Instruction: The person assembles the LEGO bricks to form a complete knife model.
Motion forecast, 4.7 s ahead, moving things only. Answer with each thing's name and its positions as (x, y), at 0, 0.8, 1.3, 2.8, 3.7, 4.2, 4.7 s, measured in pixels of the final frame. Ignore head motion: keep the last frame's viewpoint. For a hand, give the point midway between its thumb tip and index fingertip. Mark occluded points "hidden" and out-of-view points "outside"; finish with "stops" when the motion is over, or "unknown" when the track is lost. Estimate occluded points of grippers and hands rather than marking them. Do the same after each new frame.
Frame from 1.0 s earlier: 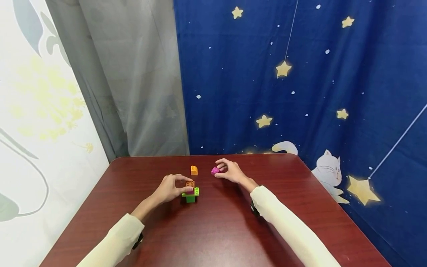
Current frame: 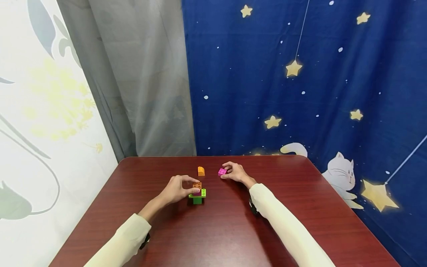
pink square brick: (222, 172) (221, 178) (220, 179) (205, 179) (198, 182) stops
right hand: (219, 172) (216, 180) (215, 179) (199, 180) (193, 183) stops

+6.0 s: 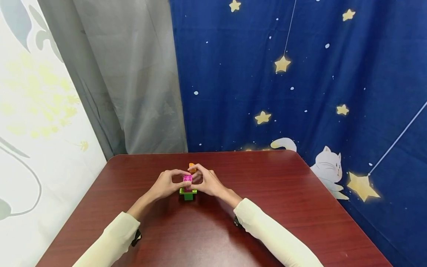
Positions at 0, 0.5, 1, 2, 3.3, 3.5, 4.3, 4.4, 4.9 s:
yellow-orange curved brick: (191, 167) (191, 167) (191, 167) (191, 167) (193, 170) (196, 171) (202, 173) (201, 173) (196, 172)
right hand: (184, 180) (184, 182) (193, 178) (197, 172) (190, 171) (193, 173) (198, 175) (198, 175) (194, 173)

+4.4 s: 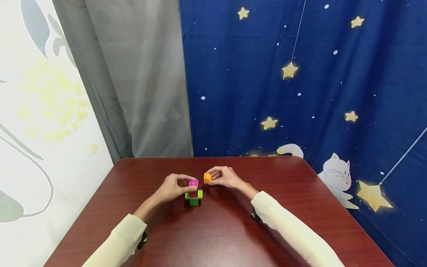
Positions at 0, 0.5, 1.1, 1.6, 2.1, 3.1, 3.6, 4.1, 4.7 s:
yellow-orange curved brick: (207, 178) (203, 176) (200, 176) (195, 178) (193, 180) stops
right hand: (204, 179) (200, 178) (197, 176) (191, 179) (188, 180) stops

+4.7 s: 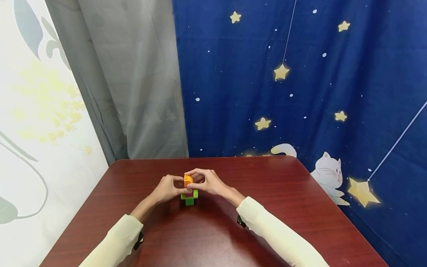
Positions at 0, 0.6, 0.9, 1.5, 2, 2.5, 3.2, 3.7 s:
pink square brick: (188, 186) (188, 186) (188, 187) (190, 189) (205, 184) (216, 181) stops
yellow-orange curved brick: (188, 180) (188, 181) (188, 180) (190, 181) (205, 176) (216, 173) (216, 173) (215, 177)
green and orange brick handle assembly: (189, 197) (189, 197) (189, 197) (192, 200) (205, 198) (217, 196) stops
left hand: (186, 189) (186, 188) (186, 189) (187, 191) (198, 186) (209, 183) (210, 186) (209, 187)
right hand: (182, 181) (183, 181) (182, 181) (185, 184) (202, 180) (213, 180) (215, 181) (216, 184)

